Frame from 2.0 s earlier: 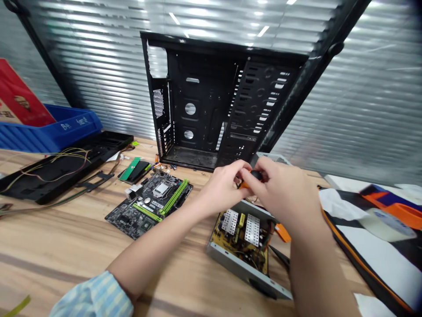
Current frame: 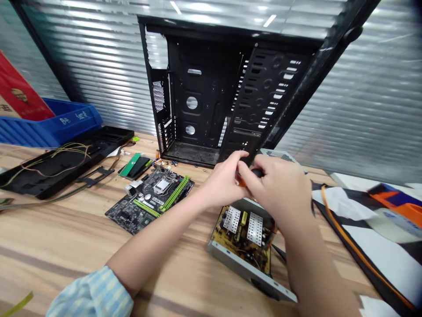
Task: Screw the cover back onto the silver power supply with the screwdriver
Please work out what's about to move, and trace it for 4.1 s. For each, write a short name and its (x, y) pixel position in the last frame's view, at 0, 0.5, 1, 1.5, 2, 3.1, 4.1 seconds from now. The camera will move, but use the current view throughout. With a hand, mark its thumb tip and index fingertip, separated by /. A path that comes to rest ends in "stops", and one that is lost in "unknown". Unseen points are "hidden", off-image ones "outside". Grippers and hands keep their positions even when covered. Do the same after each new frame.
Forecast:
left hand: (254, 193)/(253, 156) (264, 199)/(253, 155) (255, 192)/(254, 158) (253, 191)/(256, 159) (248, 184)/(252, 158) (230, 245)/(249, 174) (212, 251)/(231, 195)
right hand: (243, 165)/(252, 176) (248, 163)/(260, 172) (252, 171)/(254, 172) (252, 172)/(250, 173) (260, 170)/(253, 164) (254, 171)/(251, 166) (246, 173)/(239, 163)

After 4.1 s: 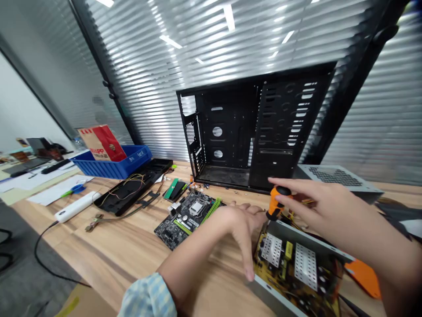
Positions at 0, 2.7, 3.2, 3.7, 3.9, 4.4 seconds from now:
orange and black screwdriver: (275, 203) (278, 204) (277, 207) (282, 207) (281, 203) (293, 205)
right hand: (276, 195)/(269, 184) (282, 191)/(282, 197) (273, 196)/(281, 201) (291, 191)/(289, 202) (287, 187)/(291, 199) (283, 184)/(296, 194)

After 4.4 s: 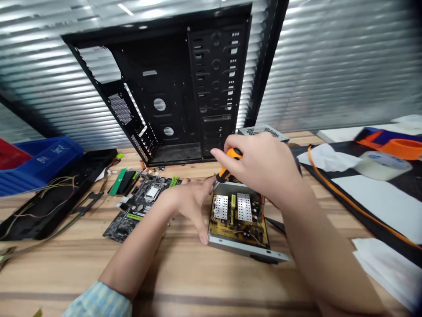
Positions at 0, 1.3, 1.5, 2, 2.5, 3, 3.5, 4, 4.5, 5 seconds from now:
orange and black screwdriver: (227, 166) (237, 175) (237, 175) (236, 175) (233, 168) (234, 167) (228, 168) (227, 167) (228, 166) (224, 164)
left hand: (208, 244)/(218, 180) (234, 208)/(239, 185) (235, 207)/(239, 184) (236, 207)/(240, 185) (239, 195)/(235, 186) (238, 193)/(233, 184) (236, 194)/(237, 187) (232, 196)/(239, 178) (230, 195)/(235, 184) (228, 194)/(229, 182)
right hand: (215, 150)/(229, 157) (233, 154)/(243, 167) (234, 154)/(241, 166) (232, 152)/(242, 168) (217, 157)/(226, 154) (209, 158)/(229, 160) (215, 152)/(214, 160) (222, 152)/(213, 152) (224, 153)/(213, 151) (208, 161)/(207, 161)

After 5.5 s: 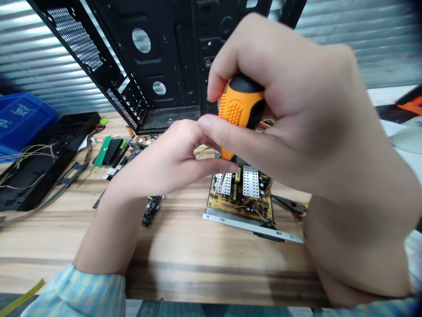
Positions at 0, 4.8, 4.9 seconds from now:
orange and black screwdriver: (236, 122) (215, 166) (223, 163)
left hand: (233, 162)/(239, 155) (212, 192)/(221, 178) (217, 204)/(228, 184)
right hand: (214, 116)/(222, 113) (227, 168)/(209, 176) (199, 166)/(225, 163)

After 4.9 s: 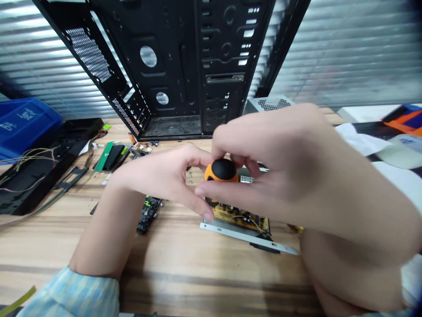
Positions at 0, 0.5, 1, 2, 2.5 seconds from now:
orange and black screwdriver: (221, 177) (210, 181) (205, 194) (222, 174) (210, 189)
left hand: (214, 214)/(226, 195) (218, 208)/(223, 189) (219, 222)/(222, 208) (224, 218)/(228, 181) (216, 216)/(220, 196)
right hand: (200, 179)/(223, 176) (237, 174)/(196, 177) (216, 202)/(209, 220) (194, 183)/(213, 172) (212, 195)/(194, 201)

